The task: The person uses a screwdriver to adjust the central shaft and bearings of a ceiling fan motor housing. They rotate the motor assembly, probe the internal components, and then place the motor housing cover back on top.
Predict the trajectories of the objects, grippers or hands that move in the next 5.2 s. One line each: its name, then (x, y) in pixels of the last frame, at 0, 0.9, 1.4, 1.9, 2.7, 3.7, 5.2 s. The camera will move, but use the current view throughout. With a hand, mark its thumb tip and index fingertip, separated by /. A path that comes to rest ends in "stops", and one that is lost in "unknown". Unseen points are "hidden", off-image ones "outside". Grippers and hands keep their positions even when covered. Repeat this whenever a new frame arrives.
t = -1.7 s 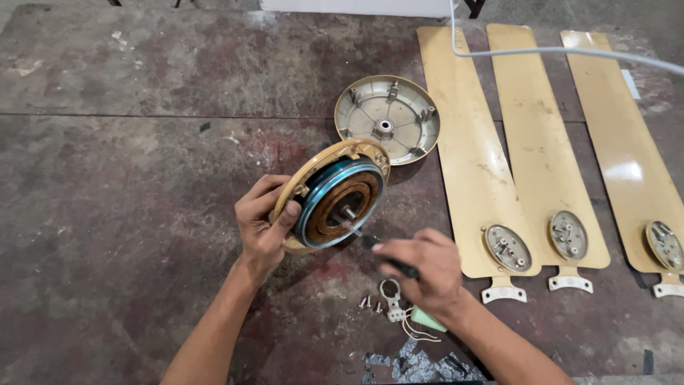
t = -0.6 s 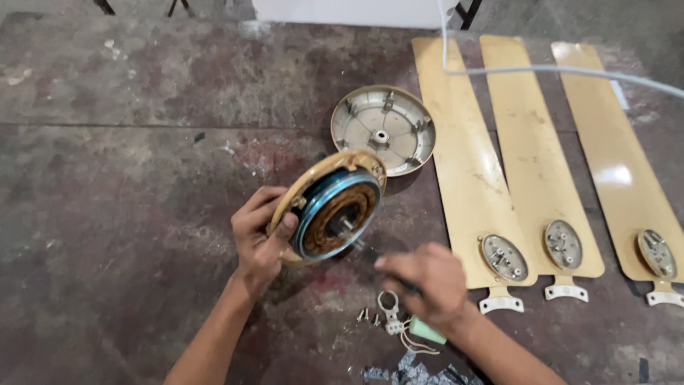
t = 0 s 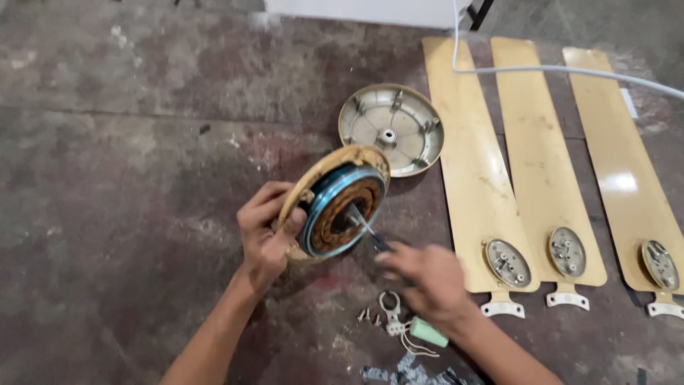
black-handled screwdriver: (381, 244) (437, 236) (405, 267) (395, 270) (384, 269) (387, 260) (434, 211)
right hand: (387, 276)/(389, 261) (466, 251)/(454, 234) (404, 279)/(414, 265) (391, 287)/(394, 269) (386, 280)/(388, 268) (387, 280)/(390, 268) (446, 207)/(437, 206)

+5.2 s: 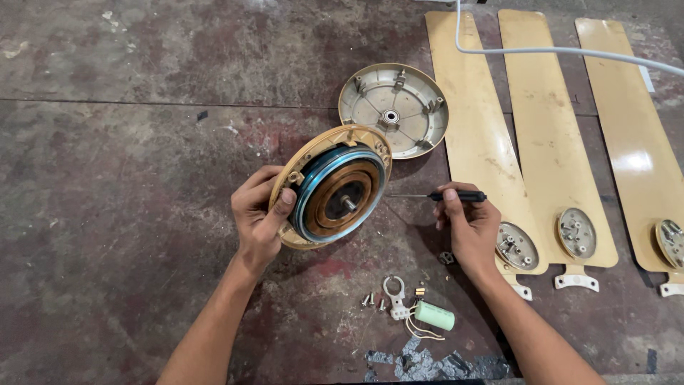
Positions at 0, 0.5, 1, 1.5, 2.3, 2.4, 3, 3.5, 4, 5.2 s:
right hand: (449, 191)/(440, 191) (442, 193)/(434, 191) (438, 194)/(431, 192) (431, 200)/(428, 193) (426, 201)/(424, 194) (427, 201)/(424, 195) (425, 202)/(423, 196) (425, 201)/(423, 194) stops

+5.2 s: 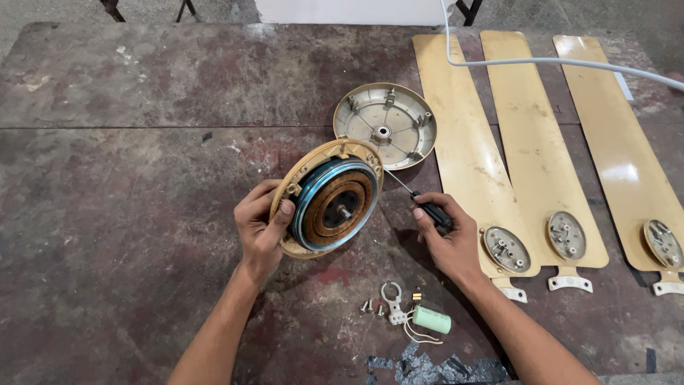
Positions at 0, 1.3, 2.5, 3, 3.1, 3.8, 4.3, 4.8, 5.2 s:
black-handled screwdriver: (419, 199) (418, 205) (408, 213) (407, 216) (406, 215) (381, 243) stops
left hand: (292, 203)/(299, 185) (293, 206)/(297, 189) (294, 206)/(300, 186) (294, 205)/(300, 187) (295, 205)/(300, 187) (292, 205)/(301, 191) (283, 190)/(301, 180) stops
right hand: (417, 213)/(418, 200) (414, 215)/(414, 206) (404, 225)/(406, 209) (401, 228)/(402, 211) (401, 228)/(404, 208) (399, 224)/(400, 199) (388, 206)/(390, 174) stops

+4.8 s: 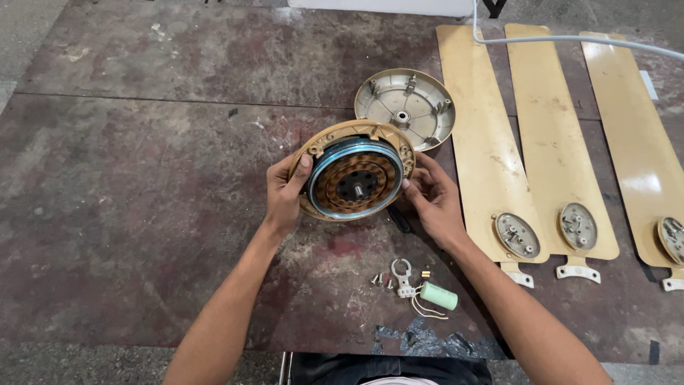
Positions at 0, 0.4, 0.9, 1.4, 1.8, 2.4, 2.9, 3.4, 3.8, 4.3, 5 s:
fan motor assembly with copper coils: (353, 174) (352, 174) (353, 174) (353, 173) (353, 173) (354, 174) (355, 177) (354, 176) (354, 177) (343, 174) (313, 171)
left hand: (306, 158)/(324, 155) (306, 158)/(322, 154) (307, 159)/(323, 150) (308, 158)/(323, 151) (307, 159)/(323, 150) (310, 161)/(326, 156) (299, 164)/(327, 142) (309, 168)/(327, 147) (312, 169)/(325, 151) (299, 150)/(311, 149) (283, 145)/(284, 135)
right hand: (404, 184)/(411, 154) (402, 185)/(410, 154) (402, 186)/(409, 154) (403, 186)/(410, 155) (404, 186)/(410, 156) (407, 181)/(411, 158) (408, 181)/(411, 156) (408, 181)/(411, 157) (407, 182)/(412, 157) (397, 184)/(399, 157) (365, 184)/(368, 157)

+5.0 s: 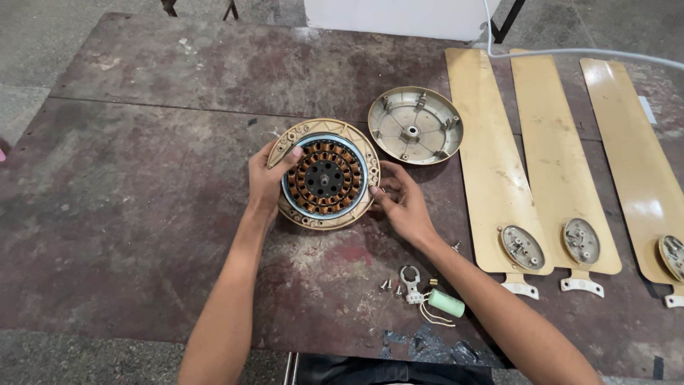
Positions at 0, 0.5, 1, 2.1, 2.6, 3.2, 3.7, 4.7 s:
fan motor assembly with copper coils: (324, 175) (326, 173) (326, 173) (327, 176) (303, 144) stops
black-handled screwdriver: (411, 200) (411, 200) (411, 200) (411, 200) hidden hidden (438, 155) (388, 158)
round motor housing cover: (415, 126) (415, 126) (414, 124) (453, 128) (448, 184) (348, 188) (352, 195) (355, 194)
left hand: (297, 149)/(298, 141) (297, 146)/(298, 140) (299, 144)/(288, 135) (302, 148)/(279, 127) (378, 222)/(375, 173) (270, 187)/(312, 165) (276, 191)/(312, 174) (271, 195)/(307, 177)
right hand: (373, 190)/(376, 164) (399, 173)/(399, 163) (409, 138)/(418, 130) (453, 137)/(449, 127) (431, 227)/(435, 182) (421, 184)/(435, 158) (442, 185)/(435, 164) (383, 198)/(383, 189)

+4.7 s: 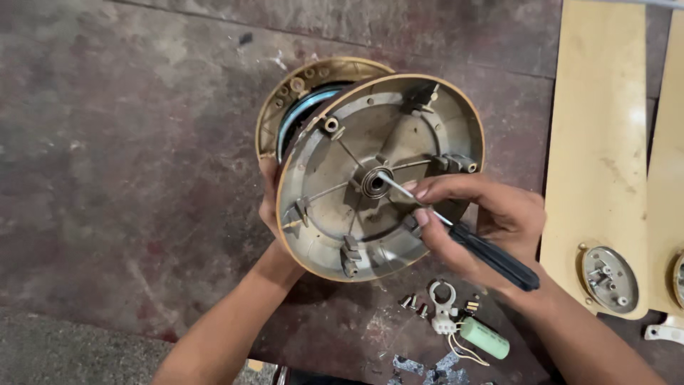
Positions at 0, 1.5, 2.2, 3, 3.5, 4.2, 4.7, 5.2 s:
black-handled screwdriver: (460, 232) (484, 237) (484, 232) (479, 236) (472, 239) (461, 243) (461, 243) (454, 251)
left hand: (255, 168)/(311, 141) (256, 173)/(310, 151) (259, 171)/(312, 151) (262, 168)/(314, 151) (267, 170)/(319, 157) (277, 181)/(314, 155) (271, 169)/(324, 154) (268, 169)/(320, 146)
right hand: (423, 210)/(426, 195) (438, 208)/(449, 203) (440, 205)/(453, 208) (434, 210)/(446, 210) (423, 215)/(434, 213) (420, 214)/(433, 208) (420, 217)/(430, 210) (414, 226)/(420, 215)

